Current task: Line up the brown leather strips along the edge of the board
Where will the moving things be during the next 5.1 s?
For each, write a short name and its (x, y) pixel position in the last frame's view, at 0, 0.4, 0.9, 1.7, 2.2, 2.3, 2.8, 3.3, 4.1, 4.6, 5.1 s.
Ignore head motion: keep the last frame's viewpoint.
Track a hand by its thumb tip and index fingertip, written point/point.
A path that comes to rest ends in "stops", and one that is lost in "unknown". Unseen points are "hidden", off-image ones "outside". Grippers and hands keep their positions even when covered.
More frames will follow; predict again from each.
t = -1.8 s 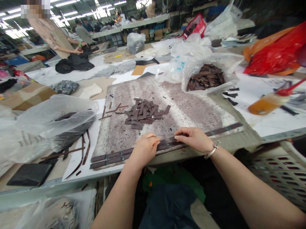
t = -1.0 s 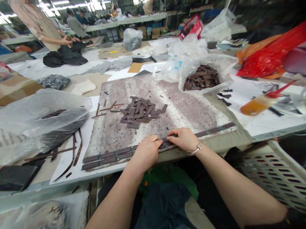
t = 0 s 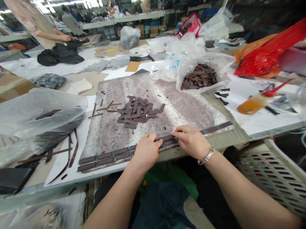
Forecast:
brown leather strip: hidden hidden hidden (148, 124) (186, 132) (185, 132) (180, 133) (181, 133) (180, 134) (180, 134) hidden
brown leather strip: hidden hidden hidden hidden hidden hidden hidden hidden hidden (148, 116) (179, 127)
left hand: (158, 145)/(162, 141) (158, 145)/(162, 141) (147, 137)/(154, 134) (146, 129)/(145, 128) (169, 136)/(174, 136) (169, 139)/(175, 139) (168, 141)/(174, 140) (172, 141)/(176, 137) (145, 121)/(147, 112) (148, 118)/(147, 117) (182, 128)/(181, 126)
right hand: (178, 137)/(170, 134) (174, 143)/(170, 141) (177, 143)/(171, 142) (184, 130)/(181, 120) (189, 128)/(187, 128) (188, 129)/(187, 129) (184, 130)/(183, 130) (189, 129)/(185, 125) (188, 139)/(183, 140) (190, 133)/(183, 131) (190, 123)/(188, 122)

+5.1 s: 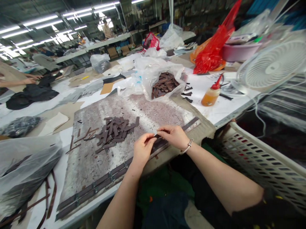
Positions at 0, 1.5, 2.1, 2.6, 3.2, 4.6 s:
brown leather strip: (157, 135) (165, 136) (168, 134) (168, 134) (168, 134) hidden
brown leather strip: hidden hidden hidden (106, 143) (181, 121) (178, 127)
left hand: (154, 138)/(154, 136) (160, 145)/(165, 138) (112, 145)/(116, 140) (110, 145)/(110, 144) (166, 137)/(169, 132) (171, 136)/(175, 130)
right hand: (160, 132)/(158, 130) (176, 138)/(167, 136) (173, 140)/(170, 141) (173, 137)/(167, 135) (183, 122)/(182, 125) (184, 126)/(179, 123)

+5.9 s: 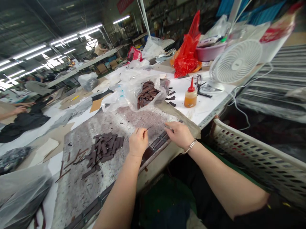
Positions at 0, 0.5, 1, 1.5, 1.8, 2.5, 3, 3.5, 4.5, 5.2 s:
brown leather strip: (149, 128) (171, 126) (171, 126) (171, 126) (171, 126) (171, 127) hidden hidden hidden hidden
brown leather strip: hidden hidden hidden hidden hidden hidden hidden (94, 168) (67, 209) (67, 223)
left hand: (145, 132)/(147, 131) (169, 129)/(171, 126) (165, 135)/(169, 130) (166, 135)/(169, 130) (167, 135)/(170, 128) (169, 137)/(172, 131) (100, 165)/(102, 160) (85, 180)/(88, 175) outside/(48, 219) outside
right hand: (167, 129)/(165, 126) (173, 122)/(172, 120) (174, 118)/(170, 116) (173, 119)/(169, 117) (174, 119)/(169, 114) (176, 128)/(175, 130) (177, 127)/(177, 130) (176, 125)/(176, 126) (57, 217)/(59, 214) outside/(60, 228)

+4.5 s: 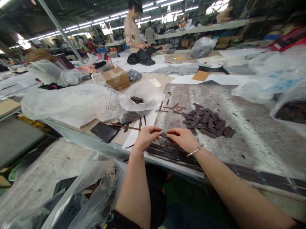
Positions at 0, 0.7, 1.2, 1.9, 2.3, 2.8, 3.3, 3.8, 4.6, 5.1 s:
brown leather strip: (164, 135) (154, 140) (154, 140) (154, 141) (154, 141) (155, 140) (155, 140) hidden hidden hidden
brown leather strip: hidden hidden hidden hidden hidden (224, 130) (200, 139) (172, 143) (163, 143) (165, 143)
left hand: (162, 133)/(162, 131) (150, 139)/(149, 139) (150, 139)/(149, 139) (149, 138)/(150, 138) (154, 140)/(152, 136) (155, 137)/(155, 135) (185, 137)/(188, 144) (168, 140)/(169, 142) (156, 142)/(159, 143) (160, 142)/(161, 142)
right hand: (168, 136)/(166, 134) (157, 140)/(157, 140) (156, 140)/(157, 140) (159, 146)/(155, 143) (175, 141)/(164, 134) (231, 133)/(223, 128) (208, 144)/(201, 142) (177, 143)/(176, 145) (166, 144)/(170, 147) (166, 144)/(170, 145)

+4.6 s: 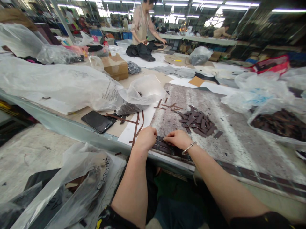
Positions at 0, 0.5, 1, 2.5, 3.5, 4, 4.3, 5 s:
brown leather strip: hidden hidden hidden hidden hidden hidden (210, 127) (197, 147)
left hand: (154, 136)/(156, 138) (158, 137)/(158, 137) (157, 136)/(158, 136) (166, 142)/(172, 144) (169, 144)/(174, 145) (179, 149)/(184, 149) stops
right hand: (164, 139)/(166, 142) (163, 139)/(167, 141) (173, 145)/(167, 142) (181, 144)/(180, 147) (192, 151)/(184, 146) (200, 144)/(192, 140) (215, 133)/(207, 126) (199, 148)/(199, 153)

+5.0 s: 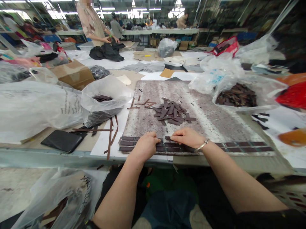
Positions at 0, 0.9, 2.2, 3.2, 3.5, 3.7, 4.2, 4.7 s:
brown leather strip: (191, 119) (191, 119) (196, 118) (180, 138) (186, 138) stops
left hand: (154, 143)/(161, 144) (156, 143)/(163, 140) (167, 146)/(172, 143) (177, 136)/(174, 134) (174, 135)/(176, 135) (174, 140)/(177, 141) (172, 143)/(178, 141) (173, 144)/(179, 142)
right hand: (172, 138)/(173, 143) (169, 139)/(174, 143) (190, 127)/(184, 124) (184, 140)/(181, 138) (188, 137)/(187, 138) (189, 138)/(188, 139) (186, 138)/(186, 140) (198, 142)/(192, 143)

